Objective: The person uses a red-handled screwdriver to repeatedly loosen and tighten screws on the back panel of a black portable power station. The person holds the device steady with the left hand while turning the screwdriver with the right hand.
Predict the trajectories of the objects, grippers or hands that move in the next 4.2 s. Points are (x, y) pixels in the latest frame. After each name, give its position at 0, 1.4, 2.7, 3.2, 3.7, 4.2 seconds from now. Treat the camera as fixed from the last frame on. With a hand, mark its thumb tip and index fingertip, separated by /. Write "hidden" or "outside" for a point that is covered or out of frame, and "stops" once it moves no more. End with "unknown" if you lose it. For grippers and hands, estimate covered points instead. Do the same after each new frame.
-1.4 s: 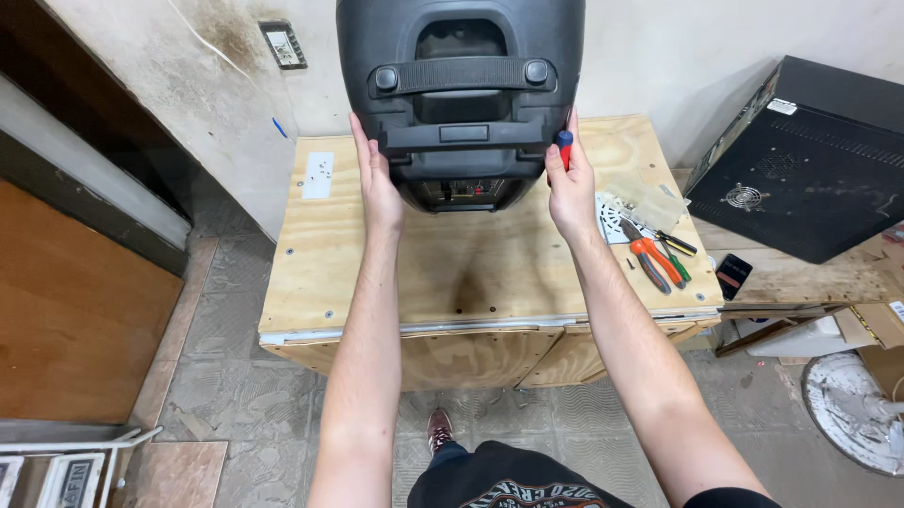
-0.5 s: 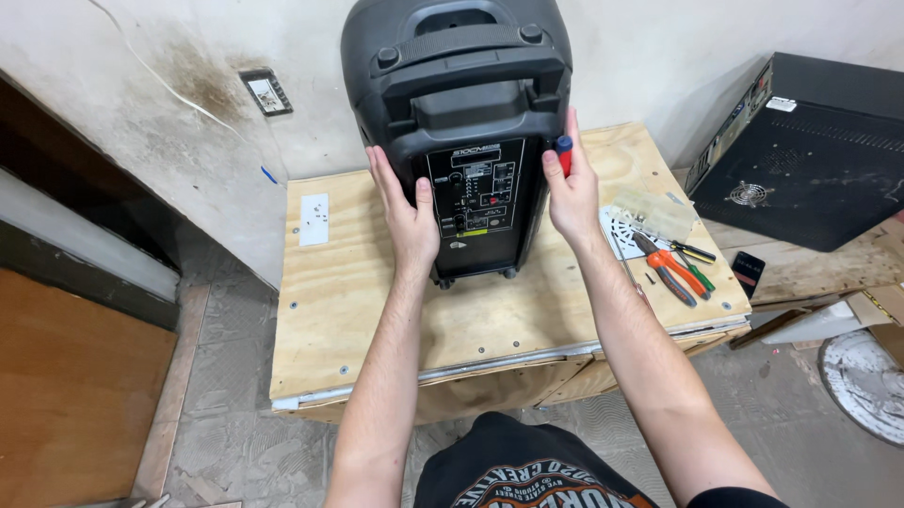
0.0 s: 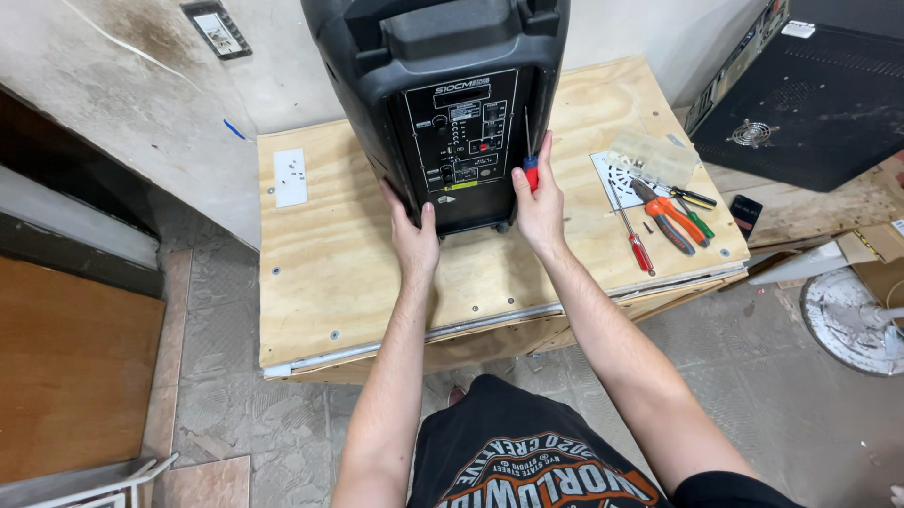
black portable speaker: (445, 102) (443, 69) stops
red and blue screwdriver: (530, 165) (543, 187) (550, 170) (555, 163) (553, 163) (590, 136)
left hand: (428, 203)/(380, 178) (490, 214)/(489, 198) (543, 146)/(549, 147) (549, 142)/(557, 142) (544, 143)/(551, 138) (441, 163)/(434, 150)
right hand: (517, 167)/(547, 128) (528, 200)/(538, 178) (569, 189)/(553, 194) (575, 182)/(557, 186) (568, 185)/(548, 182) (590, 166)/(583, 156)

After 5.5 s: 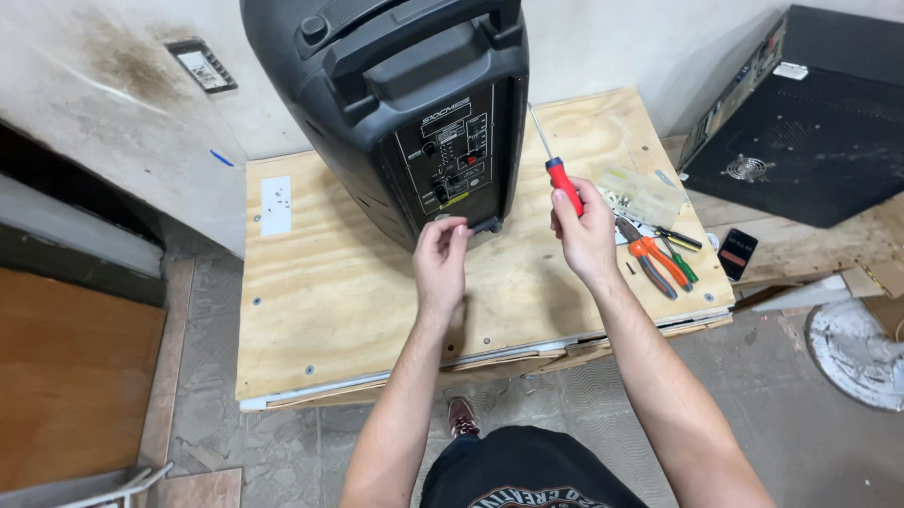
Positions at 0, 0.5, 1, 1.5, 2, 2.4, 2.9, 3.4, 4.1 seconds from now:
red and blue screwdriver: (555, 168) (536, 193) (536, 174) (534, 173) (532, 171) (530, 172) (535, 166) (532, 164) (533, 174)
left hand: (461, 227)/(463, 219) (519, 172)/(524, 163) (515, 157)/(518, 151) (512, 157)/(514, 151) (511, 153)/(514, 148) (509, 154)/(514, 147) (508, 152)/(503, 146) (482, 14)/outside outside/(442, 26)
right hand: (558, 190)/(553, 184) (544, 210)/(533, 210) (556, 194)/(540, 205) (559, 192)/(543, 204) (554, 187)/(546, 203) (536, 207)/(543, 175) (549, 182)/(538, 178) (552, 173)/(531, 180) (540, 203)/(544, 171)

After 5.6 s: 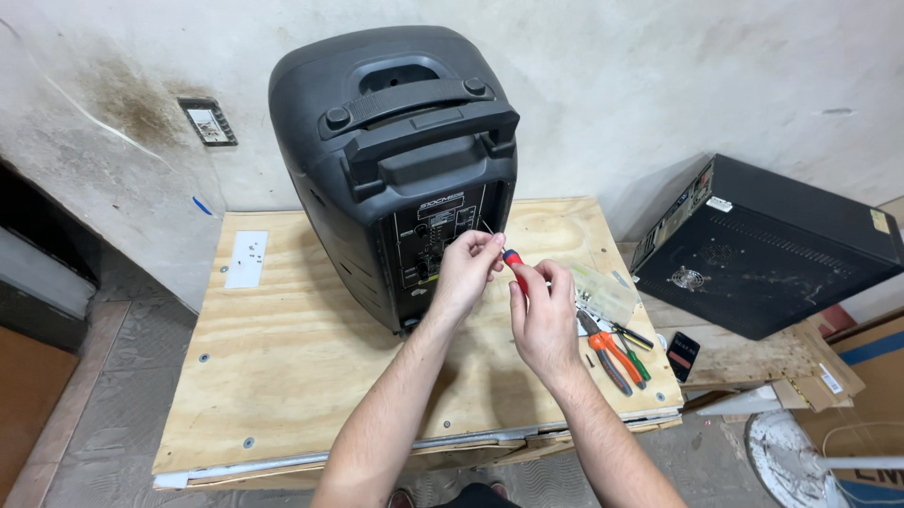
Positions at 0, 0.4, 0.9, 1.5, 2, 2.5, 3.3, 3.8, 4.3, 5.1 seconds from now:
left hand: (503, 237)/(501, 243) (500, 237)/(502, 239) (500, 239)/(502, 234) (499, 233)/(499, 228) (503, 236)/(503, 227) (499, 236)/(497, 222) (504, 241)/(502, 229) (501, 237)/(504, 228) (507, 237)/(507, 230) (502, 244)/(508, 238)
right hand: (516, 281)/(517, 264) (525, 295)/(544, 273) (530, 293)/(534, 279) (530, 291)/(541, 267) (545, 295)/(541, 273) (530, 296)/(532, 280) (527, 299)/(554, 272) (520, 303)/(544, 270) (532, 298)/(525, 284) (538, 293)/(543, 279)

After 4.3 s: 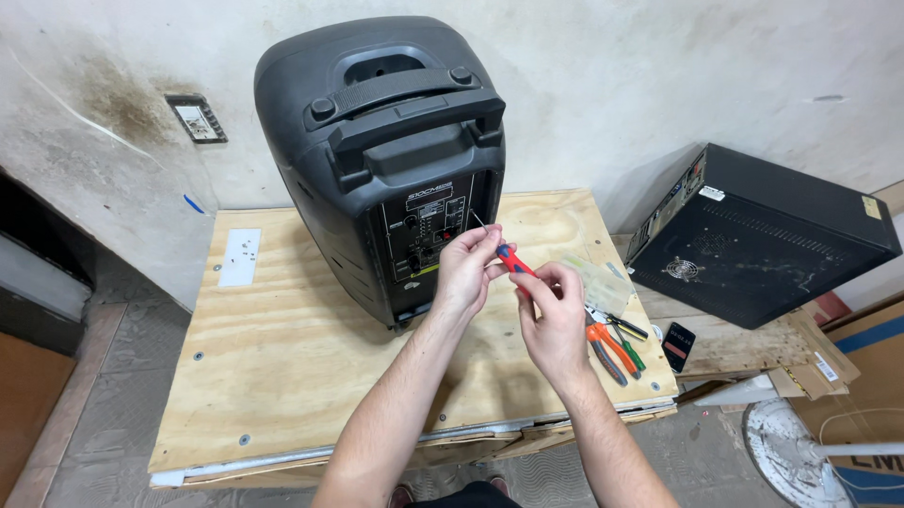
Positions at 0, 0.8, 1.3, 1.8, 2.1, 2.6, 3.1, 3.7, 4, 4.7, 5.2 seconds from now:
red and blue screwdriver: (506, 254) (504, 255) (509, 254) (509, 255) (514, 260) (565, 278) (587, 346) (610, 353) (584, 317) (502, 289) (502, 246)
small dark screw: hidden hidden hidden hidden (479, 235) (505, 253) (536, 301) (560, 283) hidden hidden hidden
left hand: (498, 229)/(498, 223) (494, 237)/(500, 231) (473, 209)/(484, 209) (474, 209)/(487, 210) (474, 213)/(486, 215) (504, 255)/(510, 249) (537, 309)/(535, 303) (559, 286)/(556, 282) (535, 279)/(537, 282) (469, 250)/(467, 243) (477, 105)/(426, 89)
right hand: (524, 289)/(516, 275) (529, 283)/(534, 270) (526, 279)/(513, 273) (520, 278)/(515, 262) (531, 281)/(520, 268) (567, 299)/(581, 280) (590, 356)/(596, 350) (613, 362)/(617, 357) (595, 329)/(597, 318) (513, 304)/(505, 296) (506, 265)/(500, 255)

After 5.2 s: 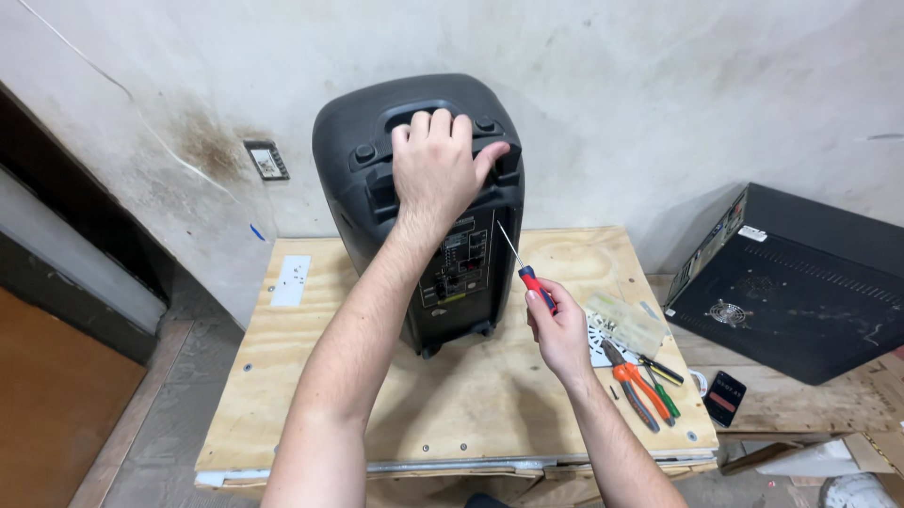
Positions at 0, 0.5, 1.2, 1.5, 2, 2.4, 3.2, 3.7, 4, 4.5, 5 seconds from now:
red and blue screwdriver: (528, 275) (524, 264) (531, 258) (537, 252) (537, 252) (534, 251) (534, 249) (533, 253) stops
left hand: (502, 147)/(458, 134) (514, 154)/(456, 161) (515, 151)/(460, 162) (516, 153)/(462, 163) (519, 151)/(464, 162) (518, 151)/(464, 158) (521, 224)/(513, 223) (522, 232)/(524, 235) (521, 233)/(527, 228) (532, 252)/(536, 234) (538, 258)/(534, 232)
right hand: (531, 293)/(526, 284) (529, 280)/(522, 275) (535, 277)/(532, 268) (553, 270)/(549, 248) (544, 275)/(546, 254) (548, 275)/(535, 262) (542, 270)/(542, 255) (555, 277)/(578, 263) (557, 281)/(540, 271) (556, 290)/(545, 272) (547, 282)/(541, 268)

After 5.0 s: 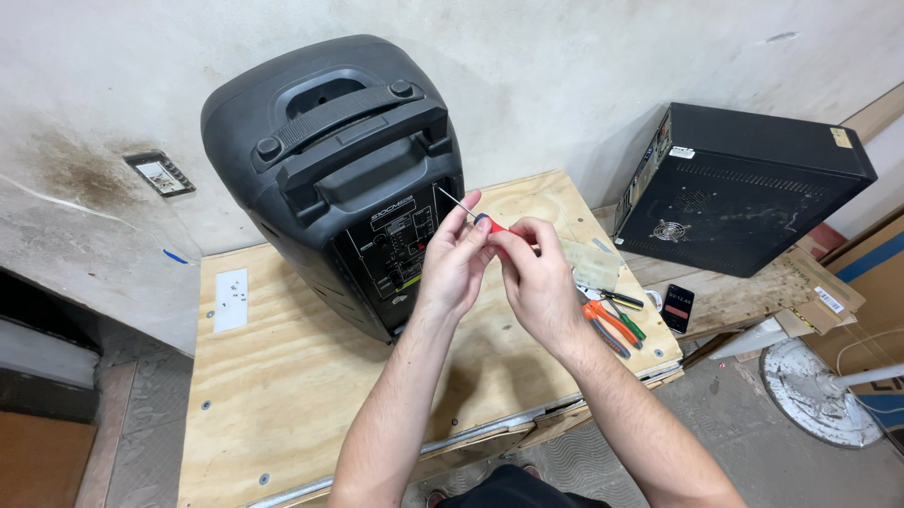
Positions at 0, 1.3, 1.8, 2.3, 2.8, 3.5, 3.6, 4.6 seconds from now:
red and blue screwdriver: (484, 223) (486, 228) (496, 242) (519, 242) (565, 231) (606, 317) (610, 318) (485, 312)
small dark screw: hidden (435, 188) (440, 206) (457, 222) (495, 221) hidden hidden hidden
left hand: (486, 223)/(476, 195) (436, 196)/(452, 195) (433, 194)/(443, 190) (429, 190)/(441, 185) (493, 225)/(500, 225) (550, 283)/(548, 285) (551, 277)/(549, 282) (462, 295)/(461, 291)
right hand: (501, 247)/(491, 234) (500, 244)/(498, 228) (509, 257)/(511, 241) (527, 256)/(536, 238) (567, 248)/(577, 230) (613, 326)/(607, 325) (616, 327)/(610, 326) (494, 333)/(489, 322)

